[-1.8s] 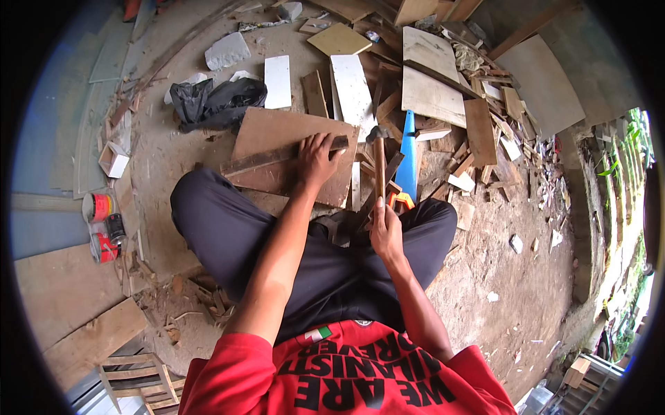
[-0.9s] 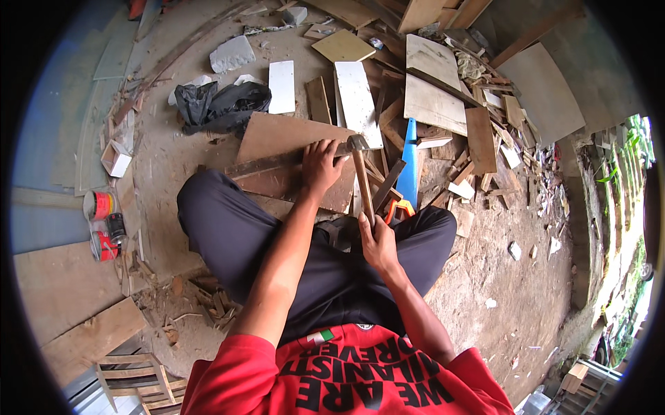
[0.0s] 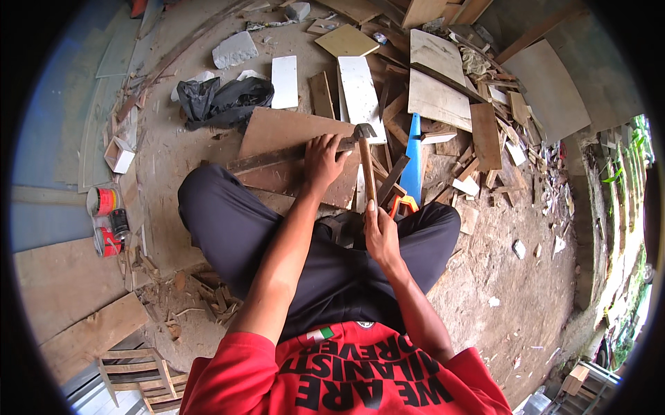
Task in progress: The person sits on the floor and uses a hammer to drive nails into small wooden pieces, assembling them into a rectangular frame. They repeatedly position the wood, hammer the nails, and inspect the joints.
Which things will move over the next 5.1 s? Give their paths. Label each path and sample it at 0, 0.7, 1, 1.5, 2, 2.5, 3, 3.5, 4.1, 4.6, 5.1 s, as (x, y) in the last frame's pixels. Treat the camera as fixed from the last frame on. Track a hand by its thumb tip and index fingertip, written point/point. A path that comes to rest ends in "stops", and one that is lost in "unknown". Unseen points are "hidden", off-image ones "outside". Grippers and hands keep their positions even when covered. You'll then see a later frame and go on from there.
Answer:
claw hammer with wooden handle: (368, 168) (368, 168) (374, 164) (394, 143) (370, 167) (403, 155) (386, 174) (384, 160) (439, 214) (420, 222) (418, 264)
long dark wooden batten: (288, 155) (290, 155) (289, 154) (292, 154) (290, 156) (289, 146) (306, 110) (354, 118) (336, 118) (332, 116) (343, 115)
left hand: (348, 152)/(341, 135) (349, 152)/(342, 134) (350, 152)/(342, 134) (350, 152)/(343, 132) (350, 153)/(343, 135) (349, 134)/(339, 121) (315, 93)/(319, 104) (355, 92)/(361, 121) (327, 91)/(345, 117) (316, 94)/(330, 131) (324, 94)/(336, 130)
right hand: (371, 203)/(368, 222) (371, 200)/(369, 220) (376, 204)/(370, 222) (382, 187)/(378, 193) (373, 201)/(373, 218) (395, 195)/(386, 209) (379, 207)/(374, 219) (377, 207)/(372, 210) (398, 253)/(383, 238) (384, 253)/(374, 237) (385, 269)/(373, 258)

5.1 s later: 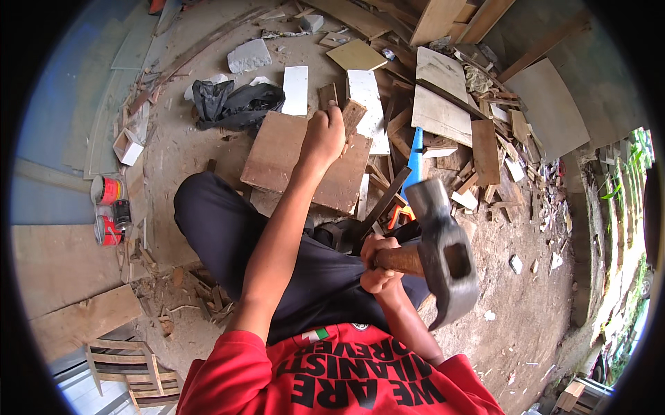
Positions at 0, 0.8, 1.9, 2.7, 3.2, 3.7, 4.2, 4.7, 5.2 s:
claw hammer with wooden handle: (416, 259) (411, 179) (427, 192) stops
long dark wooden batten: (350, 121) (346, 130) (350, 128) (323, 161) (322, 161) (302, 169) (292, 188) (330, 175) (345, 170)
short brown wood strip: hidden hidden hidden (410, 165) (440, 172) (409, 181) (411, 190) stops
short white-faced wood strip: (363, 196) (363, 196) (363, 196) (363, 196) (363, 196) (363, 196) (363, 196) (370, 175) (407, 181)
left hand: (334, 101)/(343, 136) (336, 111)/(336, 137) (353, 129)/(355, 121) (309, 130)/(330, 125) (302, 109)/(333, 107) (275, 120)/(308, 117) (254, 144)/(281, 133) (306, 127)/(325, 125) (334, 116)/(350, 119)
right hand: (384, 264)/(373, 256) (397, 210)/(383, 224) (374, 197)/(375, 192) (397, 174)/(402, 166) (438, 159)/(418, 147) (397, 184)/(409, 183) (360, 193)/(366, 183) (354, 189)/(369, 179) (403, 172)/(387, 167)

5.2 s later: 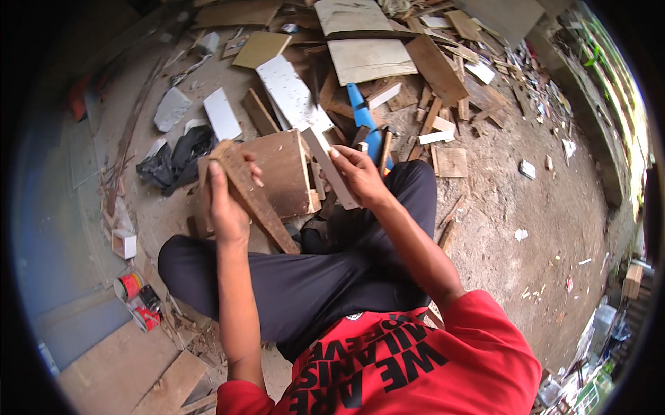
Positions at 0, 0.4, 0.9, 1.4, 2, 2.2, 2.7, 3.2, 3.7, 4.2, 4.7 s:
long dark wooden batten: (255, 199) (258, 201) (255, 189) (252, 174) (260, 190) (252, 198) (215, 228) (241, 219) (276, 202) (263, 215) (269, 214)
short brown wood strip: (363, 149) (363, 149) (363, 149) (363, 149) (363, 149) (363, 149) (363, 149) (352, 158) (240, 222) (219, 234) (232, 226)
short white-faced wood strip: (330, 167) (318, 192) (315, 193) (257, 226) (274, 227) (269, 236) (366, 154) (362, 142) (284, 181) (254, 212) (259, 212)
left hand: (208, 165)/(237, 145) (222, 160)/(247, 148) unknown
right hand: (334, 152)/(319, 152) (336, 155)/(312, 159) (326, 163)/(306, 162) (313, 208)/(301, 183) (322, 214)/(318, 183) (318, 214)/(311, 185) (362, 157)/(379, 154) (357, 143)/(373, 134) (298, 132)/(300, 126) (276, 152)/(276, 142) (286, 141)/(277, 139)

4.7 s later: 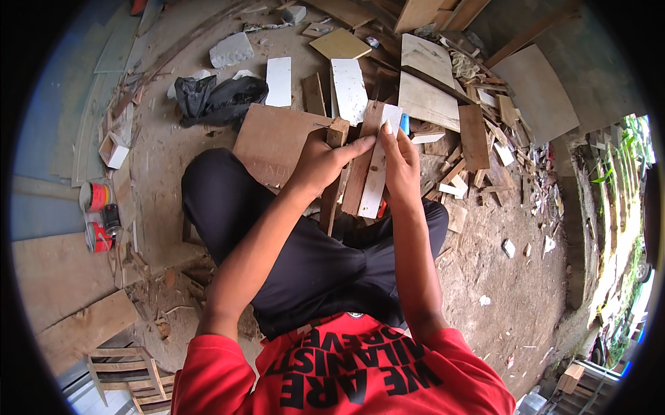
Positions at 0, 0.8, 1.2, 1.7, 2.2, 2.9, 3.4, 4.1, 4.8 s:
long dark wooden batten: (332, 178) (334, 160) (337, 171) (342, 172) (337, 177) (306, 181) (297, 160) (293, 167) (311, 145)
short brown wood strip: (362, 159) (383, 147) (394, 161) (394, 170) (380, 176) (370, 191) stops
short white-faced wood strip: (379, 162) (389, 167) (397, 180) (395, 187) (385, 181) (387, 194) (352, 155) (365, 186) (346, 163)
left hand: (369, 141)/(369, 133) (373, 160)/(370, 144) (376, 183)/(368, 157) (378, 186)/(370, 168) (351, 135)/(345, 138) (316, 137)/(309, 139) (269, 138)/(296, 111) (285, 127)/(306, 107) (328, 166)/(340, 130)
right hand: (388, 127)/(372, 121) (388, 149)/(386, 129) (384, 176)/(387, 145) (382, 186)/(388, 157) (395, 162)/(386, 161) (410, 167)/(395, 169) (346, 172)/(357, 139) (363, 169)/(347, 153) (345, 185)/(354, 151)

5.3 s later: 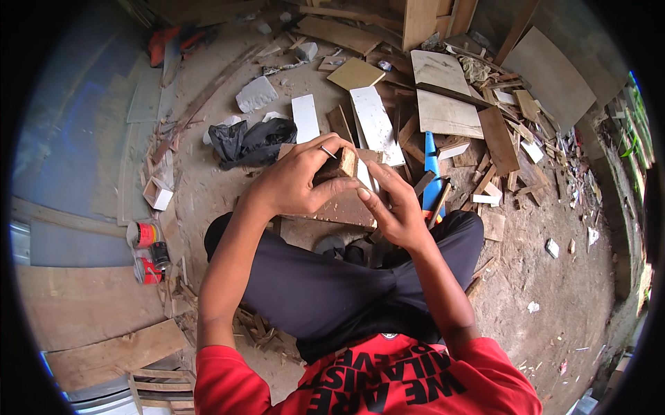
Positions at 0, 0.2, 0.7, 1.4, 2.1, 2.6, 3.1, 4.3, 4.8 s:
claw hammer with wooden handle: (439, 202) (439, 202) (439, 202) (439, 202) (439, 202) (444, 193) (449, 197) (396, 155) (397, 158)
long dark wooden batten: (338, 168) (332, 171) (313, 172) (337, 135) (279, 177) (280, 181) (278, 177) (285, 185) (284, 184)
short white-faced wood strip: (365, 177) (362, 180) (347, 180) (358, 146) (358, 173) (360, 174) (359, 173) (363, 181) (364, 179)
left hand: (351, 185)/(351, 154) (348, 189)/(348, 159) (335, 190)/(333, 159) (347, 150)/(337, 128) (354, 166)/(346, 147) (356, 170)/(344, 154) (354, 162)/(344, 144) (365, 175)/(351, 154) (365, 173)/(349, 162)
right hand: (361, 194)/(365, 164) (363, 199)/(368, 166) (360, 207)/(356, 164) (355, 161)/(357, 135) (357, 174)/(357, 159) (432, 189)/(443, 188) (437, 200)/(439, 208) (430, 192)/(433, 181) (430, 196)/(435, 188)

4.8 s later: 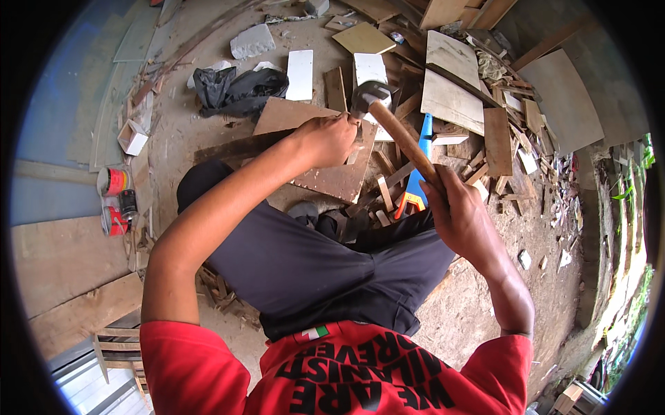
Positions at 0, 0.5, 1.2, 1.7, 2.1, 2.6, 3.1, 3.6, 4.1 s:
claw hammer with wooden handle: (402, 139) (402, 141) (407, 138) (407, 140) (406, 134) (368, 114) (364, 115) (379, 120) (408, 132)
long dark wooden batten: (265, 142) (263, 143) (267, 147) (267, 144) (267, 146) (321, 119) (311, 123) (318, 134) (315, 165)
short white-faced wood strip: (354, 151) (354, 151) (357, 152) (352, 146) (348, 142) (343, 137) (326, 133) (338, 139) (366, 147)
left hand: (357, 145)/(342, 129) (354, 143)/(343, 124) (353, 138)/(348, 129) (357, 142)/(349, 122) (360, 146)/(350, 129) (333, 130)/(322, 109) (322, 136)/(314, 117) (337, 147)/(333, 124) (341, 145)/(337, 119)
right hand: (429, 189)/(435, 181) (430, 188)/(434, 179) (430, 188)/(435, 180) (432, 184)/(440, 182) (427, 189)/(436, 188) (339, 156)/(359, 136) (327, 148)/(341, 141) (335, 154)/(348, 143) (358, 150)/(370, 146)

